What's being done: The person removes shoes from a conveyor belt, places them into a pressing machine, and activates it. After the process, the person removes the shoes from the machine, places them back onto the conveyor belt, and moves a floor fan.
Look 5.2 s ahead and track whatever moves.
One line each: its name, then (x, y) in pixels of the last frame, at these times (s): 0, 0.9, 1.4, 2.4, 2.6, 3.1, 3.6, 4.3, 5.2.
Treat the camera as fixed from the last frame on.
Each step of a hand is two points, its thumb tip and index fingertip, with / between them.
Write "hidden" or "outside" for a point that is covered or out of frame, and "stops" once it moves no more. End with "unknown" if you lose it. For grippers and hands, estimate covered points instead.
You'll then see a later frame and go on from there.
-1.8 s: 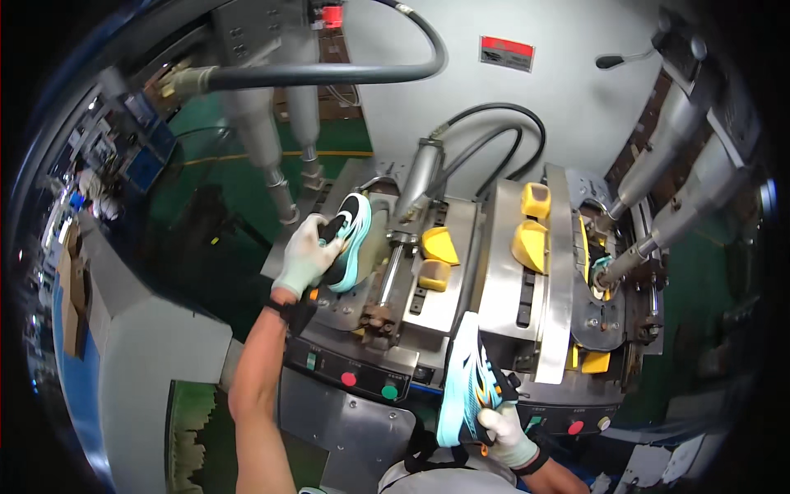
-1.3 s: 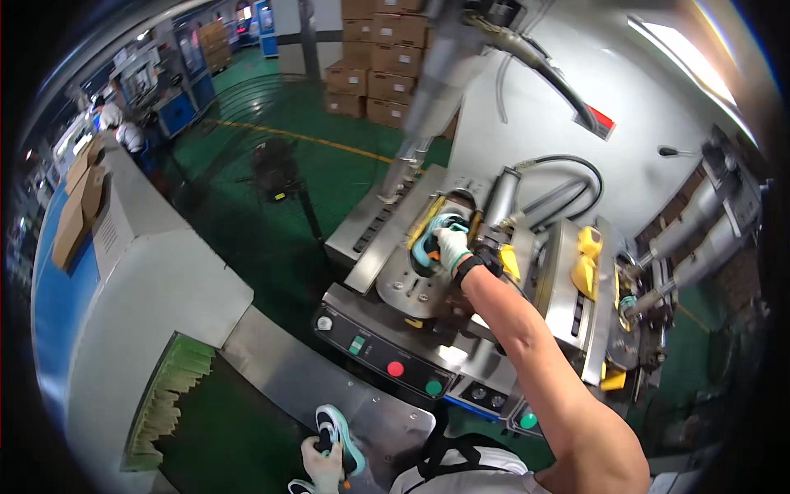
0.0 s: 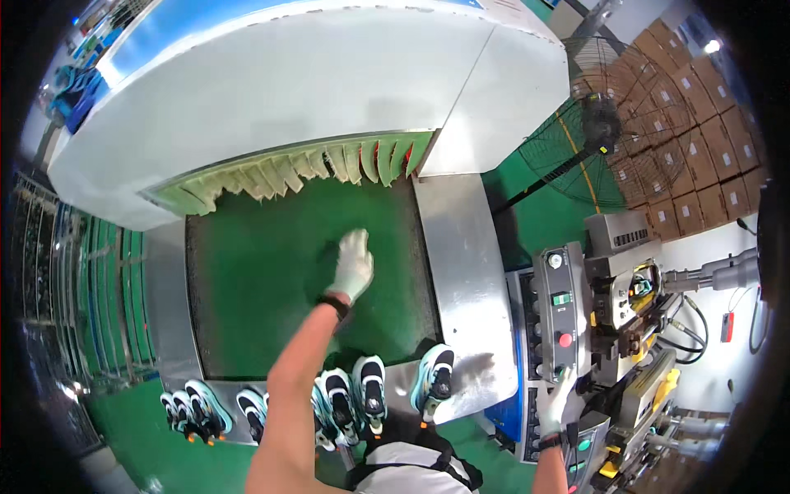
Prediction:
black and turquoise sneaker: (433, 380) (433, 380) (433, 380) (433, 380) (433, 380) (433, 380) (433, 380) (430, 358) outside
black and turquoise sneaker: hidden hidden hidden (618, 412) (627, 424) (565, 445) (452, 373) (467, 378) outside
black and turquoise sneaker: hidden (350, 203) (447, 375) (507, 487) (520, 475) (585, 388) (608, 406) (625, 424) (625, 424)
left hand: (367, 254)/(364, 231) (349, 217)/(344, 201) (471, 401)/(477, 379) (609, 410)/(618, 395) (629, 410)/(624, 404) (533, 432)/(546, 412) (430, 383)/(430, 361) (430, 389)/(422, 363) outside
right hand: (542, 385)/(570, 366) (470, 451)/(484, 444) (499, 426)/(486, 410) outside outside (613, 407)/(613, 413) (622, 422)/(629, 422) (443, 393)/(464, 375) outside

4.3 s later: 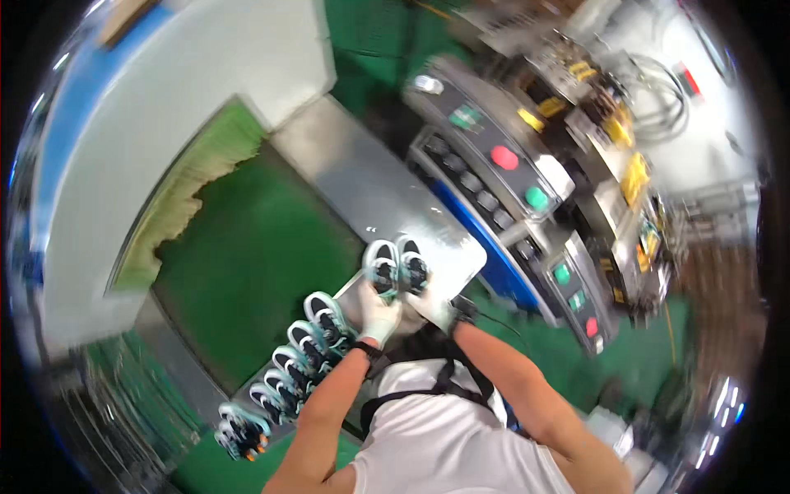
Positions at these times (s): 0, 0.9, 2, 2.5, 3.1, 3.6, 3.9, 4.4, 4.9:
black and turquoise sneaker: (381, 269) (564, 420) hidden hidden hidden hidden hidden hidden hidden
black and turquoise sneaker: (599, 85) (599, 85) (599, 85) (599, 85) (599, 85) (599, 85) (599, 85) (599, 85) (549, 87)
black and turquoise sneaker: (412, 267) (558, 461) (587, 490) hidden hidden hidden hidden hidden hidden
black and turquoise sneaker: hidden hidden hidden hidden hidden (229, 191) (290, 221) (494, 249) (597, 249)
left hand: (398, 298)/(377, 277) (544, 422)/(563, 407) (478, 297)/(476, 285) (278, 255)/(273, 241) (201, 174)/(198, 175) (242, 182)/(236, 178) (296, 234)/(285, 218) (479, 233)/(488, 200) (542, 93)/(533, 69)
right hand: (403, 294)/(418, 267) (553, 466)/(554, 459) (539, 391)/(548, 382) (500, 331)/(509, 320) (551, 380)/(553, 378) (496, 327)/(503, 322) (464, 299)/(469, 291) (502, 258)/(478, 240) (601, 288)/(593, 252)

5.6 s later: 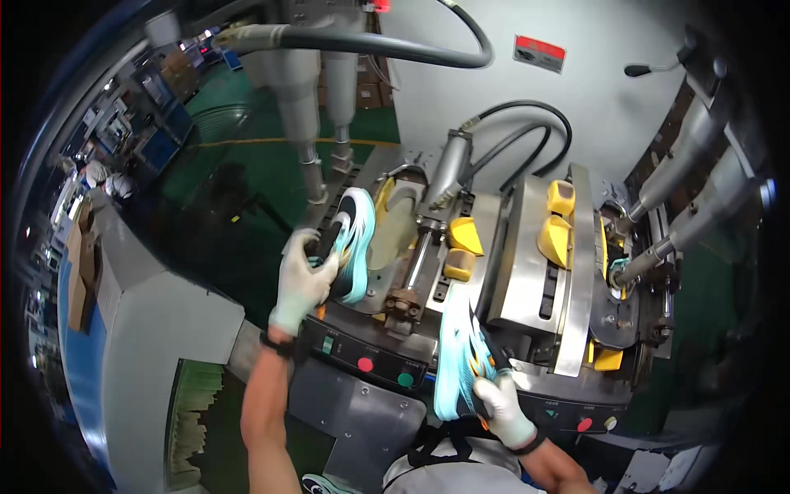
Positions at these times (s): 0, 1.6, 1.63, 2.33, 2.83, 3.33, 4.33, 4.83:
black and turquoise sneaker: (348, 245) (347, 471) stops
black and turquoise sneaker: (618, 274) (618, 274) (618, 274) (618, 274) (618, 274) (618, 274) (584, 288) (474, 447)
black and turquoise sneaker: (467, 361) (386, 212) stops
black and turquoise sneaker: hidden (193, 459) (193, 459) (203, 451) (226, 483) outside (644, 440) (588, 289)
left hand: (336, 258)/(319, 243) (323, 470)/(314, 461) (311, 468)/(305, 461) (207, 446)/(208, 448) (259, 472)/(256, 467) (431, 484)/(438, 476) (578, 281)/(567, 275) (427, 458)/(425, 448)
right hand: (475, 381)/(471, 348) (430, 360)/(425, 325) (440, 361)/(426, 323) (517, 442)/(525, 427) (386, 474)/(393, 449) (443, 475)/(447, 453) (594, 461)/(594, 446) (572, 275)/(582, 275)

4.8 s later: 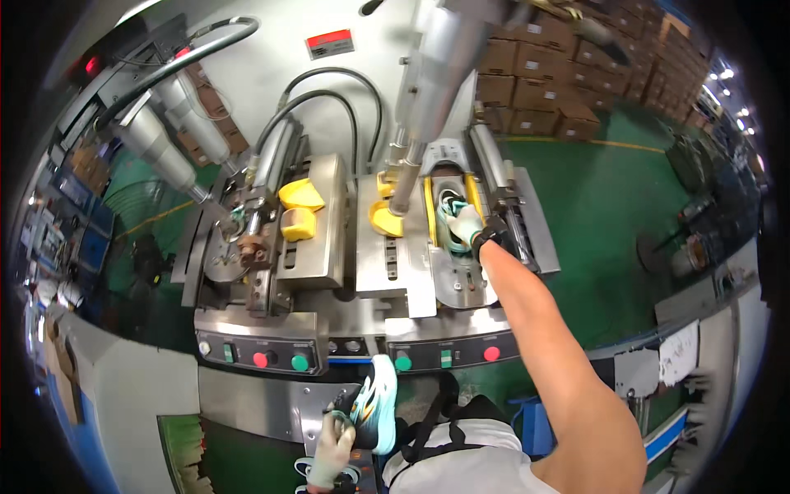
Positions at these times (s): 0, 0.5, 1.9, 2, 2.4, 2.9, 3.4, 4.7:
black and turquoise sneaker: (374, 406) (327, 448) (323, 451) (324, 446) (307, 483) stops
black and turquoise sneaker: (456, 220) (438, 216) hidden hidden hidden hidden hidden hidden
left hand: (350, 430)/(346, 420) (350, 452)/(329, 452) outside outside outside outside outside outside
right hand: (445, 215)/(458, 211) (437, 217)/(444, 197) (323, 453)/(323, 446) (317, 444)/(310, 436) outside outside outside (273, 432)/(273, 418)

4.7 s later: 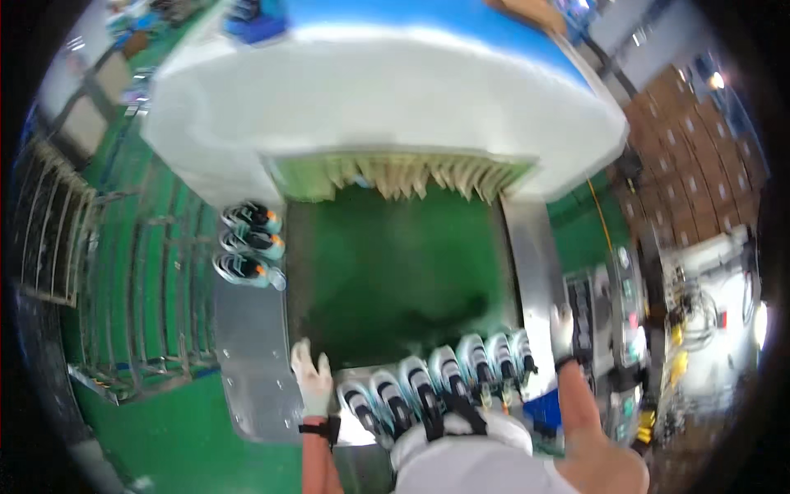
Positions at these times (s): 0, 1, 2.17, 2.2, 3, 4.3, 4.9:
black and turquoise sneaker: (501, 359) (500, 363) (398, 405) stops
black and turquoise sneaker: (364, 182) (364, 182) (364, 182) (364, 182) (364, 182) (364, 182) (345, 205)
black and turquoise sneaker: (476, 363) (476, 363) (371, 399) (370, 397) (363, 404) stops
black and turquoise sneaker: (449, 375) (449, 375) (338, 405) (338, 403) (327, 411) stops
black and turquoise sneaker: (421, 388) (421, 388) (306, 409) (306, 406) (283, 404) (283, 404) hidden
black and turquoise sneaker: (393, 399) (393, 399) (279, 416) (278, 412) (266, 409) (266, 409) hidden
black and turquoise sneaker: (363, 409) (351, 398) (247, 406) (247, 402) (244, 409) (244, 409) hidden
left hand: (324, 359)/(309, 341) (369, 406)/(335, 403) (262, 416)/(241, 407) (260, 416)/(240, 407) (527, 374)/(527, 352) (366, 228)/(358, 211) (320, 201)/(316, 194)
right hand: (553, 308)/(559, 305) (498, 358)/(506, 339) (392, 398)/(398, 397) (390, 398)/(397, 397) (533, 373)/(525, 370) (540, 462)/(537, 465) (535, 471)/(531, 475)

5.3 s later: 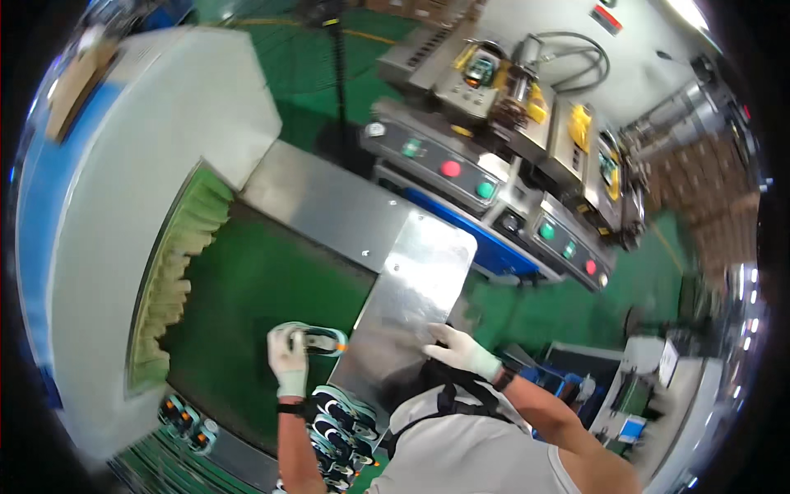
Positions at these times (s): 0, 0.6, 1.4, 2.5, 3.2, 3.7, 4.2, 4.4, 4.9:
black and turquoise sneaker: (609, 170) (609, 170) (602, 177) (400, 290) (503, 291) (626, 433) hidden hidden hidden
black and turquoise sneaker: (311, 341) (616, 273) (647, 286) (648, 175) (648, 175) (648, 175) (648, 175) (648, 175) hidden
left hand: (301, 335)/(297, 330) (611, 229)/(619, 210) (589, 157)/(584, 158) (390, 313)/(376, 286) (490, 302)/(492, 281) (607, 423)/(619, 417) (529, 338)/(528, 327) (441, 305)/(432, 297) (345, 301)/(343, 298)
right hand: (429, 350)/(432, 328) (596, 295)/(583, 279) (622, 301)/(611, 292) (586, 184)/(603, 171) (508, 331)/(531, 297) (612, 426)/(618, 443) (606, 452)/(601, 456) (627, 441)/(627, 448) (559, 317)/(569, 294)

